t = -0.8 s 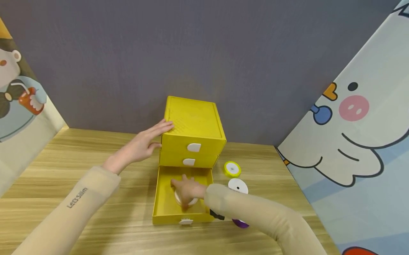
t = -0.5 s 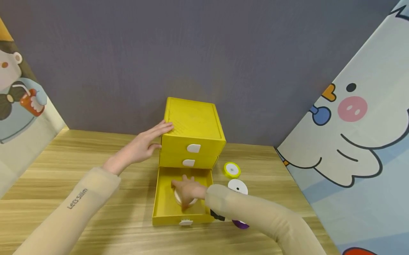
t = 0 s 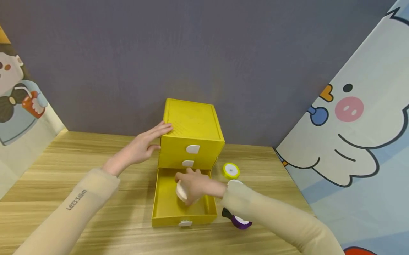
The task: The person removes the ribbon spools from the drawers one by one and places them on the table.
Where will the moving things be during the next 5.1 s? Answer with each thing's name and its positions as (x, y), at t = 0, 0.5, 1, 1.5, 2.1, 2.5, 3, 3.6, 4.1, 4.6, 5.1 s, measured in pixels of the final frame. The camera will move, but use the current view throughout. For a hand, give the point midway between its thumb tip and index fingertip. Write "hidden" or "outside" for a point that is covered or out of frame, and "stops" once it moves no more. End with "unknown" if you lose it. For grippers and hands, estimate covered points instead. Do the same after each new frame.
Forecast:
cream ribbon spool: (183, 191) (204, 189) (231, 206) (243, 231) (245, 248) (245, 248) (245, 249) (244, 249) (244, 249) stops
right hand: (182, 196) (204, 193) (230, 212) (243, 238) outside (237, 254) outside outside (237, 254) (225, 231) (187, 238)

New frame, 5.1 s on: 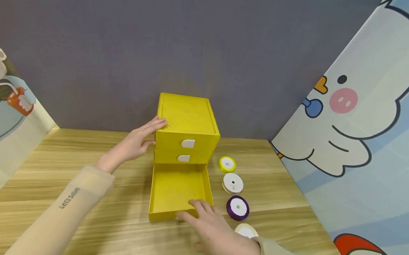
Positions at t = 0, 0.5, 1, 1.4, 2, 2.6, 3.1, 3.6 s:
yellow plastic drawer with white handle: (181, 195) (181, 195) (181, 196) (181, 196) (180, 188) (181, 174) (180, 168) (180, 167)
right hand: (186, 233) (167, 239) (171, 225) (173, 223) (175, 214) (177, 193) (176, 181) (176, 176)

